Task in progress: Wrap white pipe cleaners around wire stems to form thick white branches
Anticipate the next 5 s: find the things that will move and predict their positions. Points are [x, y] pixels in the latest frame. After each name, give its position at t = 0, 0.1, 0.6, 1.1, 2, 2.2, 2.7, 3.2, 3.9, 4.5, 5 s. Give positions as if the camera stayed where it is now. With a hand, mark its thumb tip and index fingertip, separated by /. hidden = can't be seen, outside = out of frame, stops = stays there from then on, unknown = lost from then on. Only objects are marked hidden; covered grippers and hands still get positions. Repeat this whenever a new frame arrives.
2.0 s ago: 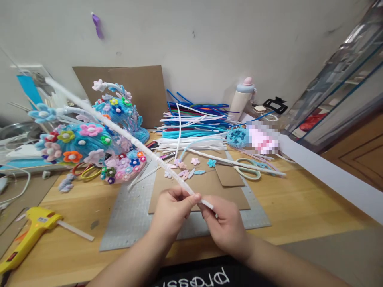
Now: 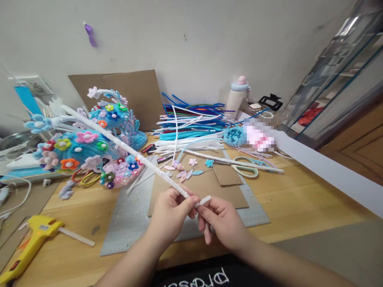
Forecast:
thick white wrapped wire stem: [132, 151] [129, 146] [163, 118] [150, 114] [219, 127] [216, 135] [212, 142] [214, 133] [201, 154] [193, 166] [215, 141]
left hand: [200, 196]/[193, 197] [200, 196]/[195, 199] [209, 202]/[209, 199] [199, 198]/[198, 208] [194, 205]/[195, 215] [193, 207]/[193, 214] [194, 215]/[194, 211] [199, 215]/[191, 214] [202, 227]/[203, 234] [202, 238]/[197, 234] [200, 230]/[199, 229]
right hand: [197, 204]/[196, 216] [199, 201]/[197, 215] [206, 209]/[210, 218] [203, 199]/[200, 213] [203, 186]/[200, 188] [201, 185]/[199, 186] [198, 186]/[196, 186] [194, 188]/[194, 188] [195, 192]/[194, 194] [194, 197]/[193, 198] [201, 201]/[199, 201]

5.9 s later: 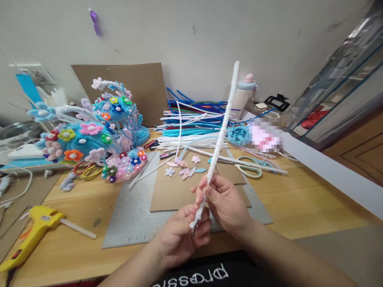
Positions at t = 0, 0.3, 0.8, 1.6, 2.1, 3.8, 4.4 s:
thick white wrapped wire stem: [221, 139] [220, 138] [209, 119] [192, 123] [178, 104] [171, 103] [166, 95]
left hand: [198, 213]/[199, 217] [203, 215]/[204, 225] [205, 205]/[211, 216] [194, 195]/[191, 202] [190, 189]/[187, 195] [185, 185]/[184, 192] [179, 181]/[177, 190]
right hand: [203, 187]/[202, 186] [205, 184]/[202, 184] [198, 175]/[195, 177] [202, 188]/[187, 178] outside [358, 187]/[313, 211] [212, 134]/[209, 134]

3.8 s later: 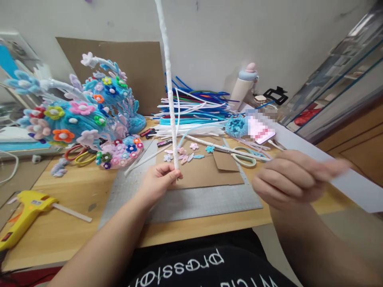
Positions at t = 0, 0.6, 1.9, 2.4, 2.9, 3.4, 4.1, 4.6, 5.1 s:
thick white wrapped wire stem: [169, 84] [165, 77] [160, 105] [180, 123] [181, 127] [189, 110] [195, 89] [270, 68] [242, 71]
white pipe cleaner: hidden hidden [209, 119] [212, 137] [210, 143] [214, 145] [214, 146] [223, 131] [199, 127]
bent white pipe cleaner: [176, 89] [176, 89] [234, 69] [228, 96] [222, 98] [234, 101] [232, 104] [250, 98] [275, 32]
left hand: [181, 171]/[181, 178] [175, 167]/[173, 176] [173, 164]/[174, 177] [181, 169]/[181, 183] [181, 171]/[181, 185] [182, 174]/[178, 188] [176, 176]/[175, 188] [179, 187]/[182, 197] [196, 200]/[192, 216]
right hand: [352, 164]/[304, 191] [210, 123]/[206, 123] [193, 140]/[196, 146] [183, 171]/[188, 173] [183, 170]/[185, 175] [182, 171]/[185, 178] [183, 170]/[183, 173] [175, 179]/[187, 186] [201, 207]/[194, 203]

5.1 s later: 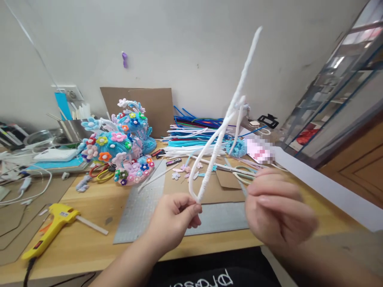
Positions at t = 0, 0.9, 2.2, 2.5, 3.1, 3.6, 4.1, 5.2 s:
thick white wrapped wire stem: [229, 116] [255, 147] [201, 151] [198, 149] [223, 127] [249, 125] [225, 135] [218, 135]
white pipe cleaner: [203, 150] [221, 170] [162, 185] [165, 182] [184, 158] [208, 180] [217, 184] [136, 166]
bent white pipe cleaner: [242, 100] [279, 100] hidden hidden hidden hidden hidden hidden
left hand: [203, 205]/[201, 220] [233, 240]/[228, 260] [178, 240]/[175, 257] [176, 232]/[173, 247] [197, 213]/[196, 230] [213, 233]/[218, 256] [208, 220]/[202, 233] [203, 210]/[199, 231]
right hand: [206, 204]/[202, 202] [216, 210]/[202, 207] [263, 185]/[263, 180] unknown

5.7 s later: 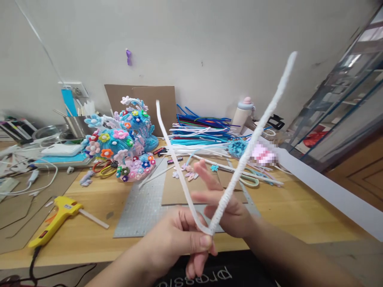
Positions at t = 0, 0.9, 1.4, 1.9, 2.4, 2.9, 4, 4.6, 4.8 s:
thick white wrapped wire stem: [251, 145] [272, 117] [221, 117] [262, 153] [294, 182] [279, 171] [263, 143] [279, 157] [276, 136]
white pipe cleaner: [177, 166] [206, 200] [238, 201] [242, 166] [203, 166] [204, 190] [244, 211] [202, 212] [205, 217]
left hand: [213, 237]/[215, 254] [208, 228]/[203, 234] [197, 204]/[191, 214] [195, 212]/[192, 225] [197, 219]/[197, 230] [204, 225]/[197, 235] [199, 213]/[197, 225] [206, 223]/[202, 237] [212, 230]/[204, 236]
right hand: [203, 212]/[193, 199] [204, 205]/[203, 214] [202, 209]/[199, 215] [202, 208]/[207, 214] [206, 199]/[209, 213] [217, 212]/[205, 198] [211, 220]/[202, 223] [204, 208]/[200, 210] [207, 209]/[201, 213]

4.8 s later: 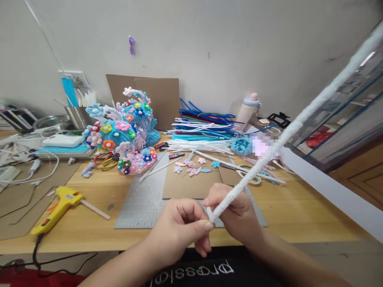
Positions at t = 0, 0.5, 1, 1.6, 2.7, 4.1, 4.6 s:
thick white wrapped wire stem: [290, 132] [298, 161] [294, 163] [265, 144] [278, 180] [273, 207] [268, 201]
white pipe cleaner: [209, 213] [218, 226] [215, 225] [241, 203] [217, 158] [156, 200] [166, 185]
left hand: [217, 226]/[207, 231] [214, 235]/[218, 243] [223, 241]/[218, 249] [200, 206]/[198, 219] [196, 214]/[205, 220] [200, 196]/[206, 194] [205, 195]/[206, 199]
right hand: [211, 205]/[205, 208] [219, 221]/[216, 227] [213, 218]/[209, 220] [216, 216]/[211, 222] [209, 189]/[211, 201] [212, 185]/[204, 183] [215, 204]/[209, 207]

